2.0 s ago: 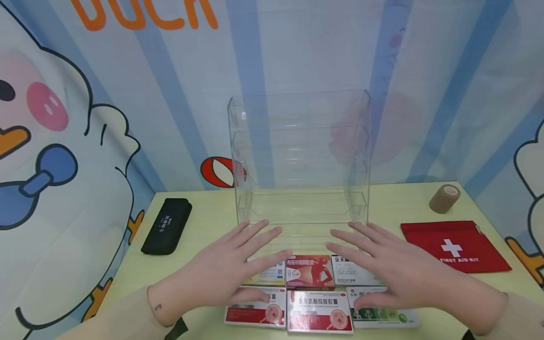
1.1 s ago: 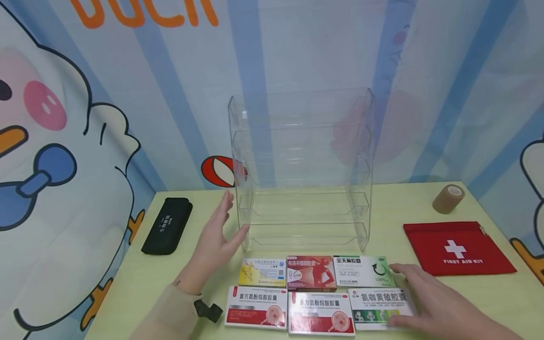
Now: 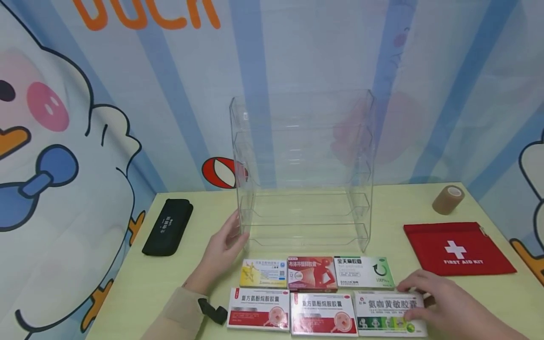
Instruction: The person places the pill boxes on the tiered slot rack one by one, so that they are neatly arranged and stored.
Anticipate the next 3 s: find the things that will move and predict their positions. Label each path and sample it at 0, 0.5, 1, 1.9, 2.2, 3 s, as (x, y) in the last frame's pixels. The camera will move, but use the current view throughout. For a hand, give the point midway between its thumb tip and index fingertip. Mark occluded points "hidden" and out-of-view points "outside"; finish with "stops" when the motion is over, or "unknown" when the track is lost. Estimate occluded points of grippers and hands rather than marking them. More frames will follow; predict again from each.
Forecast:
white medicine box with green picture strip: (390, 314) (376, 271) (336, 207) (294, 132) (286, 108) (274, 101)
right hand: (385, 293) (384, 258) (351, 205) (312, 133) (305, 110) (292, 103)

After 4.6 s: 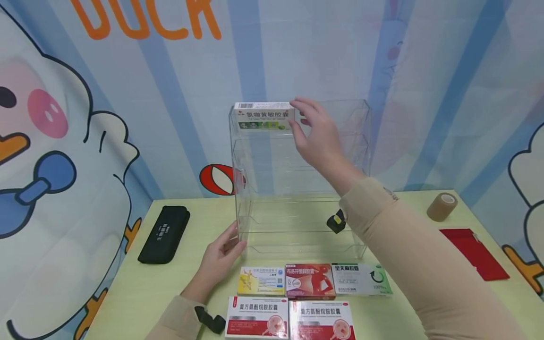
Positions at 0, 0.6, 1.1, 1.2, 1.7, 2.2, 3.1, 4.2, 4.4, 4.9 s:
red and white medicine box: (321, 321) (321, 321) (321, 321) (321, 321) (321, 321) (321, 321) (324, 322) (327, 324) (326, 324) (328, 285)
right hand: (288, 116) (293, 156) (306, 198) (307, 206) (316, 248) (320, 291) (326, 306) (330, 307) (332, 305) (337, 272)

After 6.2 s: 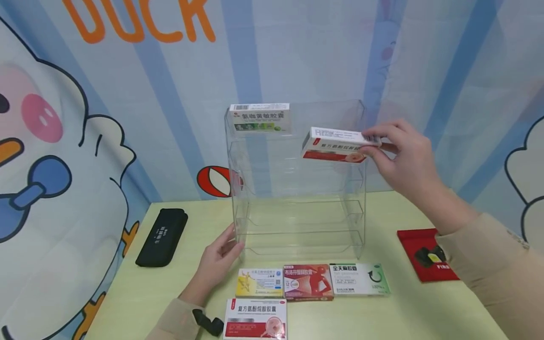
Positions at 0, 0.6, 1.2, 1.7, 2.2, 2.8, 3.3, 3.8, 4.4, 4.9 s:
red and white medicine box: (338, 145) (335, 87) (332, 97) (332, 107) (332, 113) stops
right hand: (354, 145) (351, 89) (345, 96) (341, 105) (339, 110) (341, 109) (351, 110) (338, 150) (318, 195) (300, 231)

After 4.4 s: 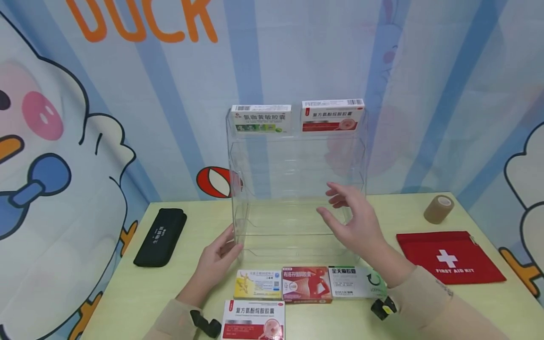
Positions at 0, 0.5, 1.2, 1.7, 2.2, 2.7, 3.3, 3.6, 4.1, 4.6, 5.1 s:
red and white medicine box: (253, 320) (253, 320) (253, 320) (253, 320) (253, 320) (253, 320) (255, 319) (257, 317) (258, 318) (271, 281) (287, 227)
right hand: (318, 197) (300, 232) (281, 258) (272, 280) (267, 299) (266, 307) (266, 305) (266, 303) (269, 296) (285, 268) (302, 225)

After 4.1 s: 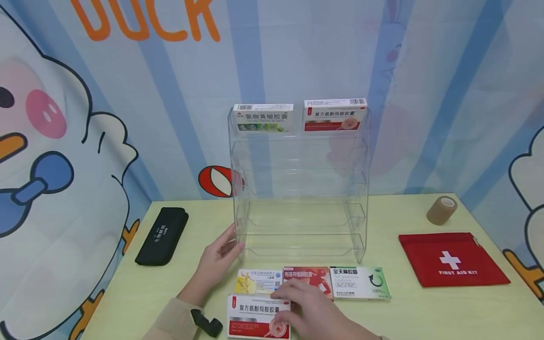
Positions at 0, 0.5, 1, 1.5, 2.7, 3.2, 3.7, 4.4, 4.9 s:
red and white medicine box: (259, 317) (272, 281) (288, 227) (294, 179) (280, 146) (273, 151) (267, 152) stops
right hand: (270, 296) (286, 268) (304, 225) (310, 184) (295, 147) (287, 152) (283, 150) stops

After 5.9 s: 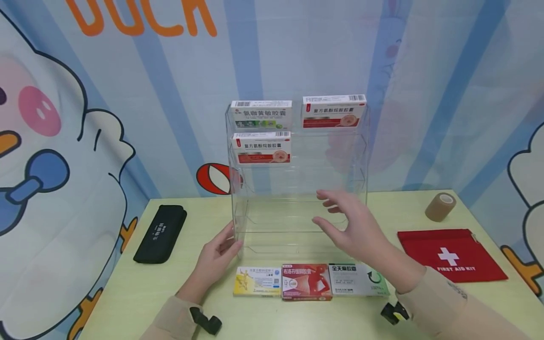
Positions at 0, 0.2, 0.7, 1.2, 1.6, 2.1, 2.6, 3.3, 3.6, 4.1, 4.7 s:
white and green medicine box with ring logo: (359, 280) (359, 280) (359, 280) (359, 280) (359, 280) (358, 279) (361, 281) (360, 267) (353, 245) (343, 200) (332, 151)
right hand: (311, 204) (320, 214) (340, 233) (350, 253) (353, 262) (355, 271) (355, 270) (364, 255) (359, 238) (354, 198) (346, 150)

